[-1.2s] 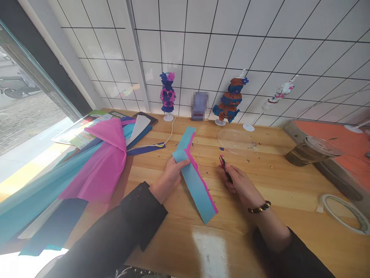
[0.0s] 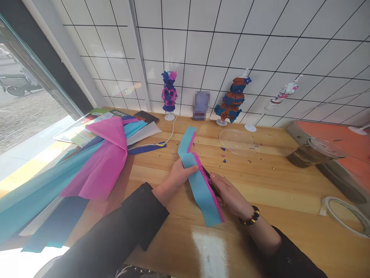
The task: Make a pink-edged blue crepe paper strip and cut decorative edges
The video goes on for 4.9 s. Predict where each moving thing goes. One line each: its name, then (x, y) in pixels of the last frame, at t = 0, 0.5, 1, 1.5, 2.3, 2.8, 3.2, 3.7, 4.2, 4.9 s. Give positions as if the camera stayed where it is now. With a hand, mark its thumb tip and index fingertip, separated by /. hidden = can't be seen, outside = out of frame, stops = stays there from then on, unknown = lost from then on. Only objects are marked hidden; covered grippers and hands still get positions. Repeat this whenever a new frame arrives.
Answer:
small black thread snips: (210, 181) (208, 177) (207, 175) (207, 174) stops
right hand: (210, 174)/(209, 185) (208, 174)/(201, 173) (208, 173)/(202, 178) (208, 172)/(200, 174) (207, 172)/(201, 174) (208, 172)/(202, 177) (207, 174)/(201, 179) (207, 173)/(199, 174) stops

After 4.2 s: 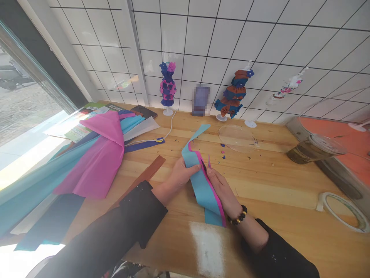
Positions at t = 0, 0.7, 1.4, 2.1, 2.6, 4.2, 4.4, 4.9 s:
left hand: (203, 167)/(201, 160) (203, 167)/(201, 160) (198, 163)/(198, 156) (201, 165)/(199, 161) (201, 166)/(199, 161) (197, 161)/(195, 155) (199, 162)/(196, 157) (200, 163)/(197, 153)
right hand: (207, 168)/(198, 168) (206, 168)/(198, 169) (205, 171)/(198, 171) (207, 168)/(199, 165) (207, 168)/(198, 168) (205, 171)/(205, 182) (205, 171)/(206, 183) (201, 174)/(204, 178)

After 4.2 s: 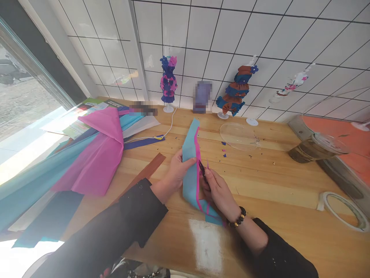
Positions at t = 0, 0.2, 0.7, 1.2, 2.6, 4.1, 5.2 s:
small black thread snips: (203, 170) (204, 170) (210, 171) (210, 172) (232, 164) (211, 175) (211, 175)
left hand: (198, 159)/(196, 153) (200, 160)/(197, 154) (201, 161)/(198, 151) (200, 160)/(202, 159) (185, 149)/(180, 144) (199, 162)/(189, 144) unknown
right hand: (205, 169)/(205, 180) (206, 169)/(207, 181) (202, 173)/(204, 177) (197, 180)/(207, 189) (233, 156)/(222, 161) (210, 169)/(211, 185) (211, 168)/(212, 186)

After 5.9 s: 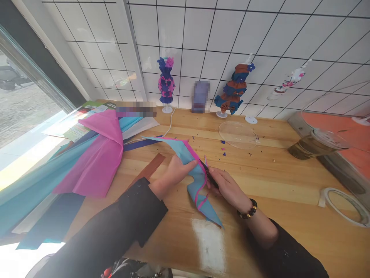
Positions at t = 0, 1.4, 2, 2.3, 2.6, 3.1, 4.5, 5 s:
small black thread snips: (210, 175) (205, 168) (204, 168) (204, 167) (204, 167) (203, 167) (206, 168) (206, 169)
left hand: (199, 160)/(194, 147) (201, 163)/(192, 143) (201, 164)/(193, 143) (201, 164)/(193, 143) (202, 164)/(194, 144) (201, 163)/(195, 148) (193, 155)/(189, 143) (195, 157)/(193, 150)
right hand: (209, 168)/(210, 185) (206, 166)/(207, 178) (206, 167)/(204, 177) (206, 166)/(206, 178) (206, 166)/(208, 178) (207, 167)/(208, 179) (208, 168)/(207, 179) (208, 168)/(199, 169)

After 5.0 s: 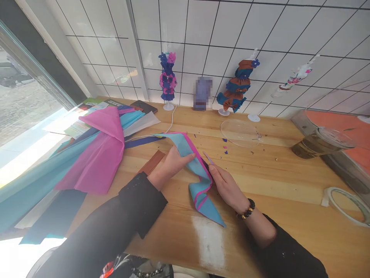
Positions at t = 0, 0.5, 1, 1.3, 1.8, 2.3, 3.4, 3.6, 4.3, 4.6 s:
right hand: (210, 166)/(201, 167) (209, 167)/(200, 166) (209, 166)/(201, 168) (210, 166)/(204, 173) (209, 165)/(204, 174) (210, 165)/(205, 175) (209, 166)/(203, 173) (209, 166)/(201, 170) (208, 165)/(199, 167) (207, 165)/(199, 163)

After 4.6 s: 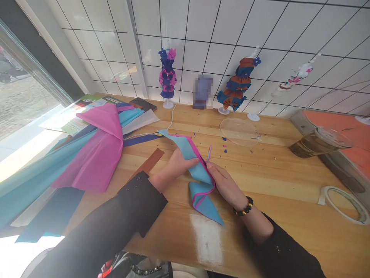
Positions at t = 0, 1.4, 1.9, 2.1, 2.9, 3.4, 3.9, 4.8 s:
left hand: (201, 159)/(199, 147) (204, 164)/(196, 141) (204, 164)/(194, 141) (204, 165)/(195, 141) (197, 157)/(190, 139) (198, 157)/(190, 138) (199, 160)/(191, 137) (203, 164)/(196, 141)
right hand: (207, 164)/(198, 161) (207, 164)/(199, 160) (206, 164)/(198, 167) (206, 164)/(199, 167) (206, 166)/(200, 170) (207, 166)/(200, 170) (209, 168)/(202, 173) (208, 166)/(198, 168)

